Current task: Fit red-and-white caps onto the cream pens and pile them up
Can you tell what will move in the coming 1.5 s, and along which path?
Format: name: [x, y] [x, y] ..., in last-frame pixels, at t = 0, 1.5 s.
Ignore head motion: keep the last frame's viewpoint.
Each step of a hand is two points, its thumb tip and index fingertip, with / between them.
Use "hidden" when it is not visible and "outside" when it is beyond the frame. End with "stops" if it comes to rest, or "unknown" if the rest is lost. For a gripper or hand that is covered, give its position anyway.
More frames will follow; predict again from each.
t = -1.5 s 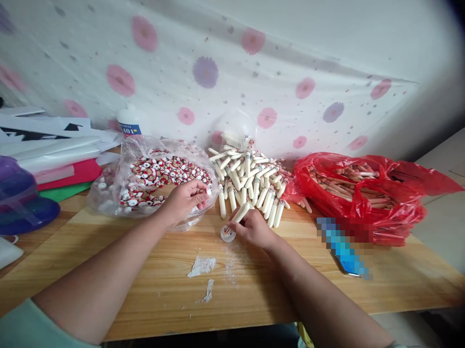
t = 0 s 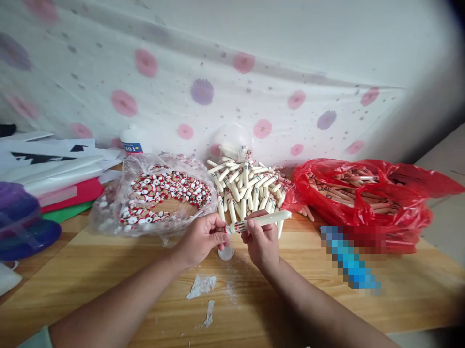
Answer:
left hand: [233, 235]/[225, 233] [182, 206]/[185, 205]
right hand: [248, 220]/[247, 222] [331, 175]/[335, 176]

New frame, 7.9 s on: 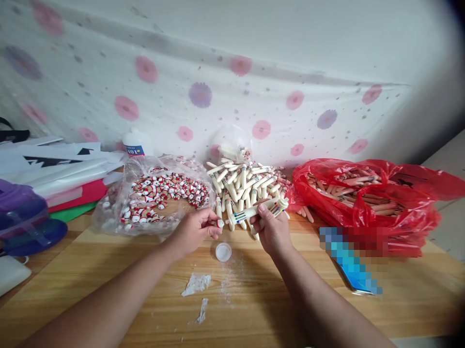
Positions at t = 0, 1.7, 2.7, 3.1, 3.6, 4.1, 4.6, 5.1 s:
cream pen: [272, 213] [259, 223] [250, 213] [233, 232] [233, 231] [256, 212] [251, 222] [253, 228]
red-and-white cap: hidden hidden [207, 215] [208, 217] [208, 217] [213, 224] [213, 225] [212, 230]
left hand: [223, 229]/[218, 227] [193, 200]/[195, 198] [209, 218]/[210, 214] [208, 222]/[210, 215] [209, 222]/[211, 218] [218, 228]/[212, 226] [217, 229]/[213, 228] [217, 233]/[216, 233]
right hand: [258, 204]/[256, 207] [268, 201]/[249, 221] [245, 230]/[241, 207] [227, 237]/[227, 240] [226, 237]/[227, 240] [254, 211]/[250, 210] [244, 224]/[244, 220] [240, 228]/[239, 225]

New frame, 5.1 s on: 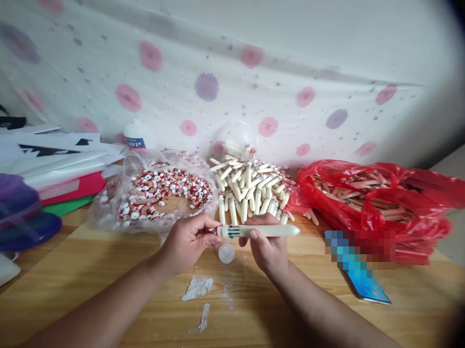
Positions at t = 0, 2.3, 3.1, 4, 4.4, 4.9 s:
cream pen: hidden [302, 237] [236, 235] [246, 233] [255, 222] [249, 243]
red-and-white cap: hidden hidden [191, 206] [202, 218] [216, 231] [212, 235]
right hand: [249, 230]/[246, 227] [297, 235]/[290, 233] [229, 239]/[232, 240] [238, 233]/[241, 237] [255, 219]/[252, 217] [238, 245]/[238, 238]

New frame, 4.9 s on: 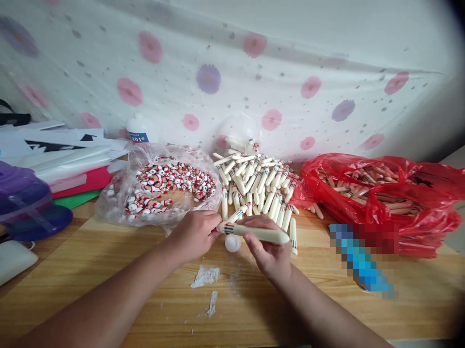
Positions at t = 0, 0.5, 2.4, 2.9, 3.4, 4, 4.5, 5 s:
cream pen: [254, 233] [257, 218] hidden hidden hidden hidden hidden hidden
red-and-white cap: [217, 227] [218, 215] hidden hidden hidden hidden hidden hidden
cream pen: [236, 216] [236, 216] [236, 216] [260, 184] hidden hidden hidden hidden
cream pen: [294, 235] [294, 235] [280, 222] hidden hidden hidden hidden hidden
cream pen: hidden hidden hidden hidden [281, 175] [262, 214] [245, 226] [247, 221]
red-and-white cap: hidden hidden hidden hidden [190, 191] [202, 198] [207, 203] [215, 210]
left hand: [220, 228]/[213, 236] [220, 218]/[221, 217] [169, 201]/[172, 201] [176, 186]/[172, 186] [196, 194]/[196, 190] [209, 202]/[205, 198] [215, 208]/[212, 205] [215, 213]/[216, 215]
right hand: [244, 235]/[244, 228] [250, 226]/[247, 217] [283, 227]/[276, 222] [265, 193]/[267, 191] [278, 180]/[286, 157] [255, 228]/[246, 207] [234, 234]/[237, 239] [236, 227]/[239, 232]

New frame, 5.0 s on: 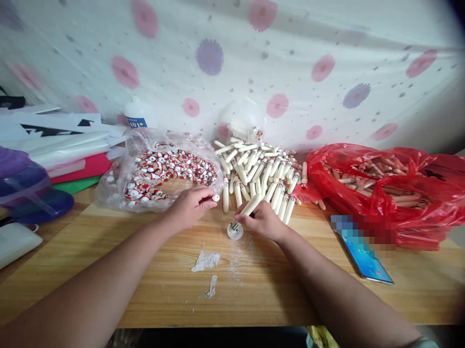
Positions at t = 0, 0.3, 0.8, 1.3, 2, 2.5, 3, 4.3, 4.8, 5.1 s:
cream pen: [248, 210] [266, 196] [266, 202] [267, 221] [287, 154] hidden hidden hidden hidden hidden
red-and-white cap: [215, 198] [222, 207] [226, 208] [223, 212] hidden hidden hidden hidden hidden hidden
cream pen: hidden hidden hidden hidden hidden hidden [340, 167] [249, 211] [253, 209] [272, 199]
red-and-white cap: hidden hidden hidden hidden hidden hidden hidden [203, 191] [213, 199] [219, 201]
left hand: [216, 201]/[217, 203] [223, 208]/[220, 214] [225, 210]/[218, 218] [222, 211]/[214, 219] [195, 186]/[195, 184] [182, 188]/[183, 194] [176, 197]/[174, 203] [207, 193]/[208, 191] [214, 202]/[212, 199] [220, 204]/[216, 202]
right hand: [236, 215]/[239, 220] [258, 194]/[254, 196] [251, 203]/[250, 202] [247, 220]/[244, 216] [281, 159]/[281, 152] unknown

